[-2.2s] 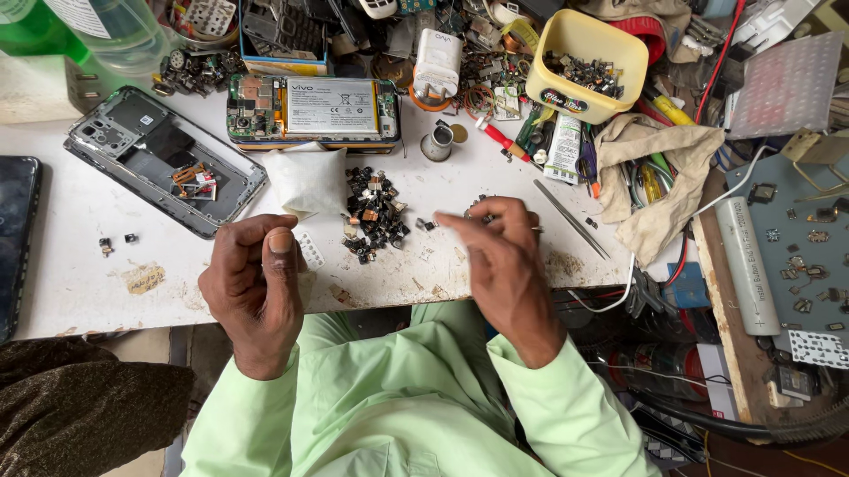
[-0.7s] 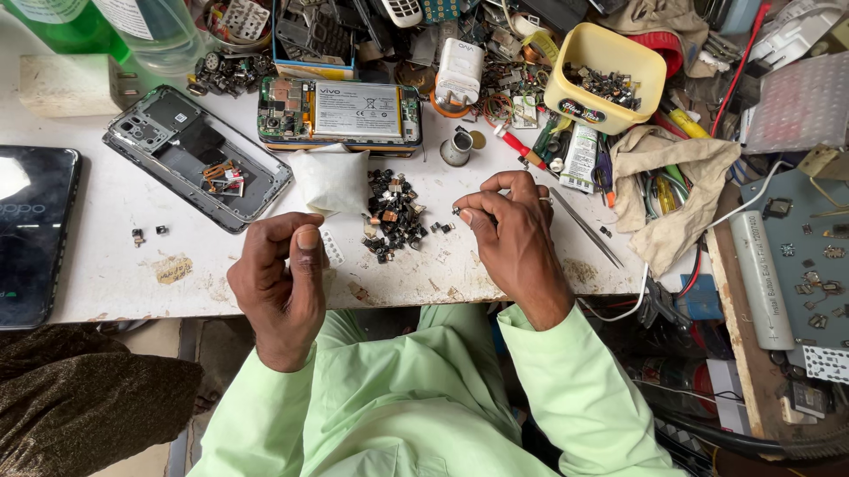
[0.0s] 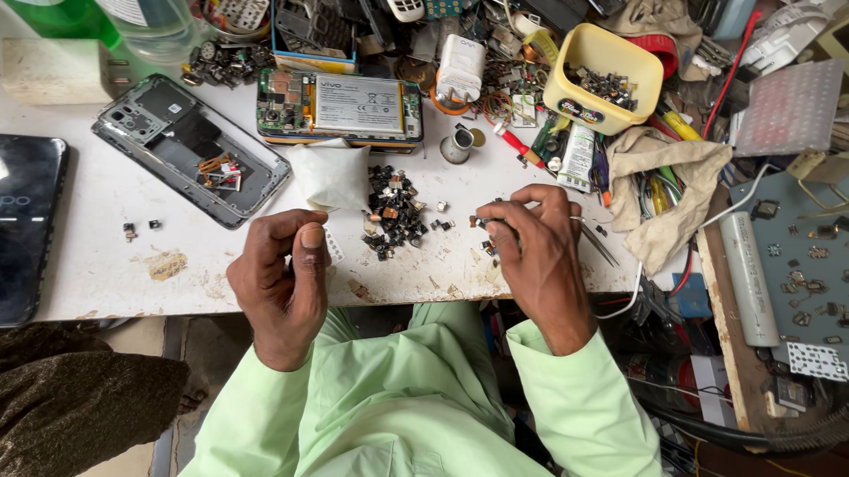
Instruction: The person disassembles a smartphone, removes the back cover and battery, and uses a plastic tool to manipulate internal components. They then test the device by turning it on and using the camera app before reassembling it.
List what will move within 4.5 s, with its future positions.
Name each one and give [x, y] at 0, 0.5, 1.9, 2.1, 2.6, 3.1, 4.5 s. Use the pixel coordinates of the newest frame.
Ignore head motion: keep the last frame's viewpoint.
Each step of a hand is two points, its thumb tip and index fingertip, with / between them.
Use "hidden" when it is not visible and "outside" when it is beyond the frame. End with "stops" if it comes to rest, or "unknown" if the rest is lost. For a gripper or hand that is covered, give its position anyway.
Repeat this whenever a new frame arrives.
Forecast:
right hand: [493, 231]/[485, 212] [472, 220]/[474, 210] [499, 255]/[496, 229] [503, 259]/[505, 234] [523, 255]/[517, 234] [496, 264]/[494, 241] [509, 260]/[495, 232]

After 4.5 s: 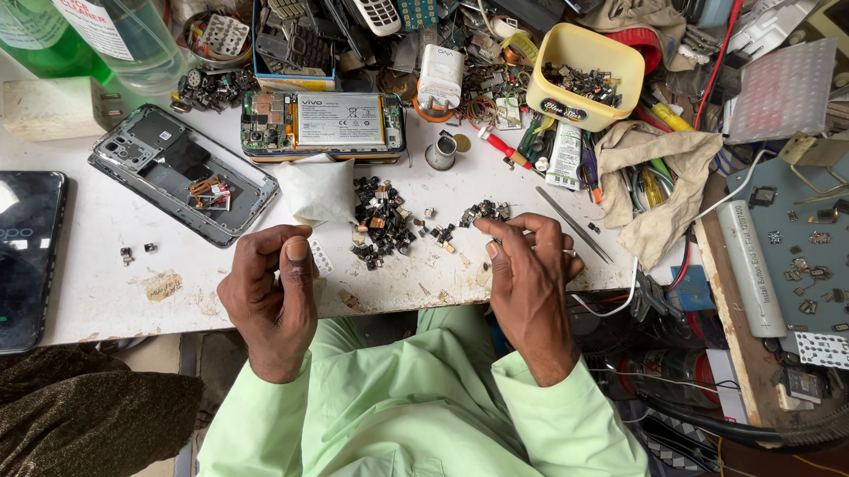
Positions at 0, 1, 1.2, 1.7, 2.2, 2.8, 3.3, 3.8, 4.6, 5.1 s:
left hand: [296, 238]/[300, 237] [297, 242]/[302, 237] [298, 241]/[304, 238] [347, 344]/[356, 328] outside outside outside outside outside/[465, 476] [288, 282]/[278, 269]
right hand: [492, 257]/[476, 230] [453, 242]/[470, 210] [456, 233]/[468, 196] [494, 259]/[456, 229] [488, 248]/[457, 224] [457, 210]/[458, 205] [447, 216]/[438, 200] [443, 218]/[433, 209] [427, 220]/[418, 200] [520, 263]/[507, 243]

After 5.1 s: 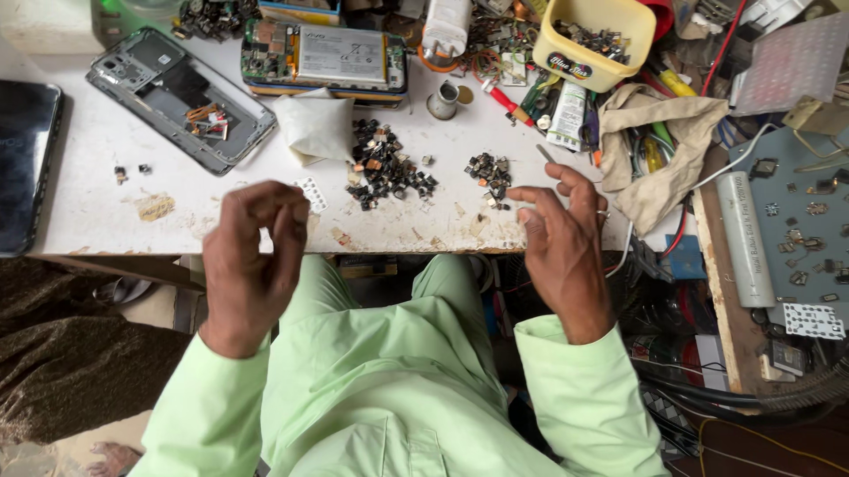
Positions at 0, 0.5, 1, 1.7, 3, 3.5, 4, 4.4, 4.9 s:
left hand: [291, 210]/[282, 194] [290, 159]/[268, 138] [300, 164]/[275, 132] [297, 172]/[273, 141] [479, 219]/[468, 175] [495, 215]/[482, 168] [490, 212]/[482, 167] [482, 216]/[480, 166] [484, 219]/[481, 167]
right hand: [524, 217]/[513, 195] [495, 211]/[498, 186] [466, 183]/[466, 176] [491, 174]/[472, 156] [503, 213]/[493, 201] [509, 206]/[501, 197] stops

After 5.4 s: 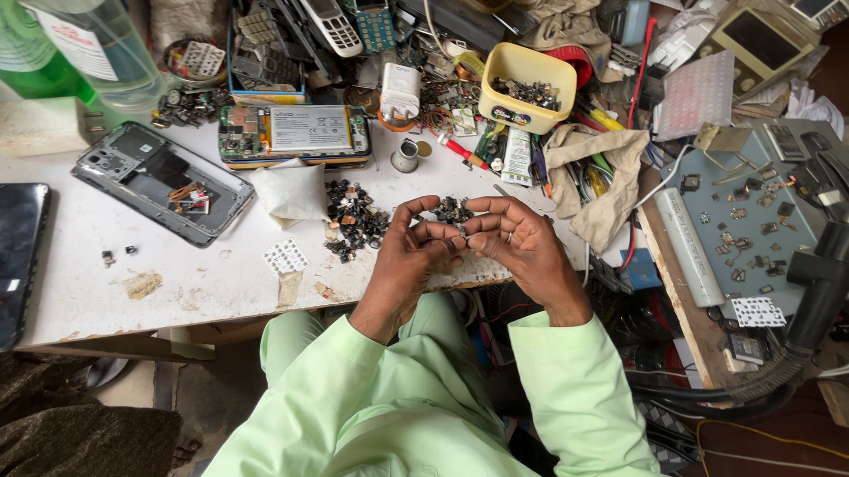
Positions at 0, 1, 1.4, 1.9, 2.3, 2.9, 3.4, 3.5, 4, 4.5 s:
small metal charging port connector: [463, 232] [469, 251] [465, 246] [468, 246] [463, 247] stops
small dark charging port connector: [548, 220] [548, 220] [548, 220] [525, 224] [504, 227] [475, 232] [474, 236] [475, 232] [549, 228] [540, 223]
left hand: [450, 247]/[436, 203] [463, 257]/[469, 247] [459, 250]/[464, 242] [461, 250]/[466, 241] [455, 251]/[460, 240] stops
right hand: [475, 241]/[471, 207] [479, 248]/[495, 217] [563, 217]/[561, 202] [548, 220]/[550, 212] [553, 204]/[550, 197] [502, 237]/[478, 213] [495, 241]/[476, 219] [495, 239]/[481, 220] [550, 233]/[552, 225] [560, 218]/[566, 206]

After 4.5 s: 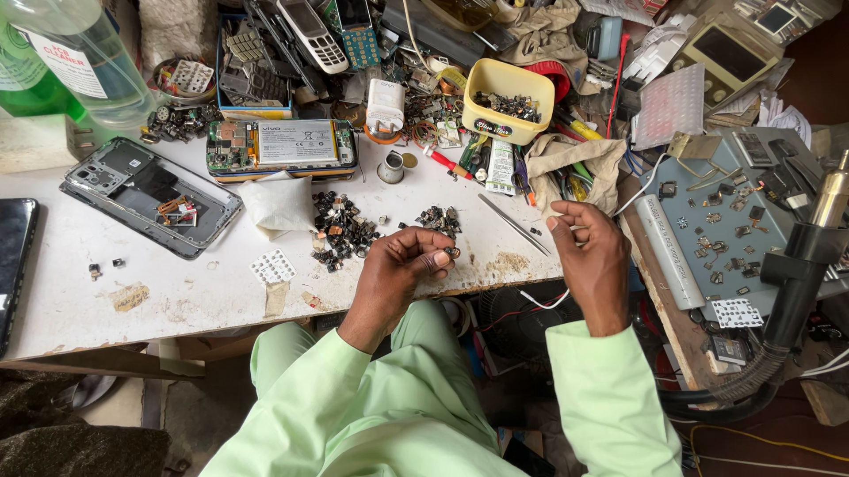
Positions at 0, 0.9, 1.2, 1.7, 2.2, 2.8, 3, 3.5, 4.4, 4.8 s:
small metal charging port connector: [452, 252] [461, 288] [444, 318] [292, 414] [261, 476] [363, 443] [362, 469] outside outside outside
left hand: [445, 254]/[450, 244] [453, 289]/[457, 282] [441, 319]/[444, 313] [290, 419]/[290, 404] outside/[258, 468] [360, 448]/[366, 443] [356, 474]/[361, 468] outside outside outside
right hand: [549, 222]/[555, 210] [476, 291]/[466, 291] [457, 317]/[448, 318] [396, 352]/[391, 330] [339, 375]/[335, 357] [413, 410]/[414, 397] [425, 397]/[427, 400] [409, 440]/[390, 402] [409, 412]/[391, 412] [420, 413]/[431, 393]

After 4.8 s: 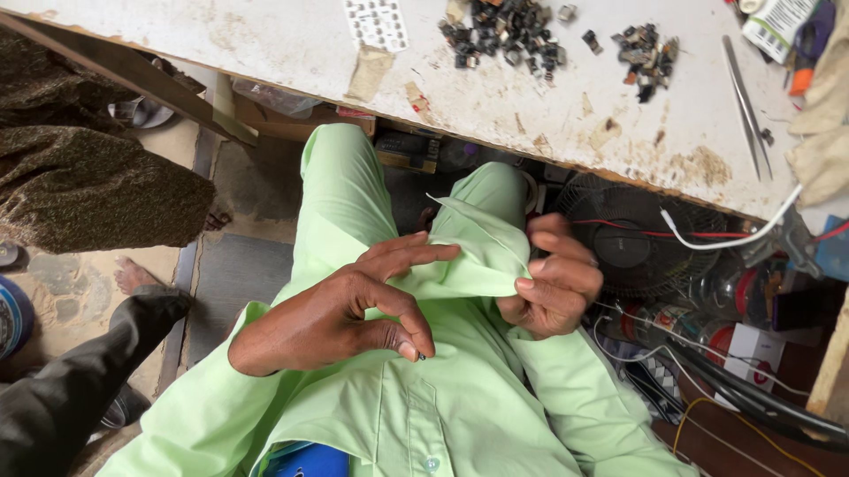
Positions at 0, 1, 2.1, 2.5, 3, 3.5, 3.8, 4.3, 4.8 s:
small metal charging port connector: [421, 356] [411, 343] [397, 277] [408, 274] stops
left hand: [415, 359]/[424, 352] [409, 343]/[414, 340] [389, 280]/[397, 274] [397, 272]/[409, 264] stops
right hand: [502, 294]/[529, 280] [463, 272]/[466, 254] [437, 269]/[442, 261] [419, 278]/[428, 265] [417, 286]/[428, 247] stops

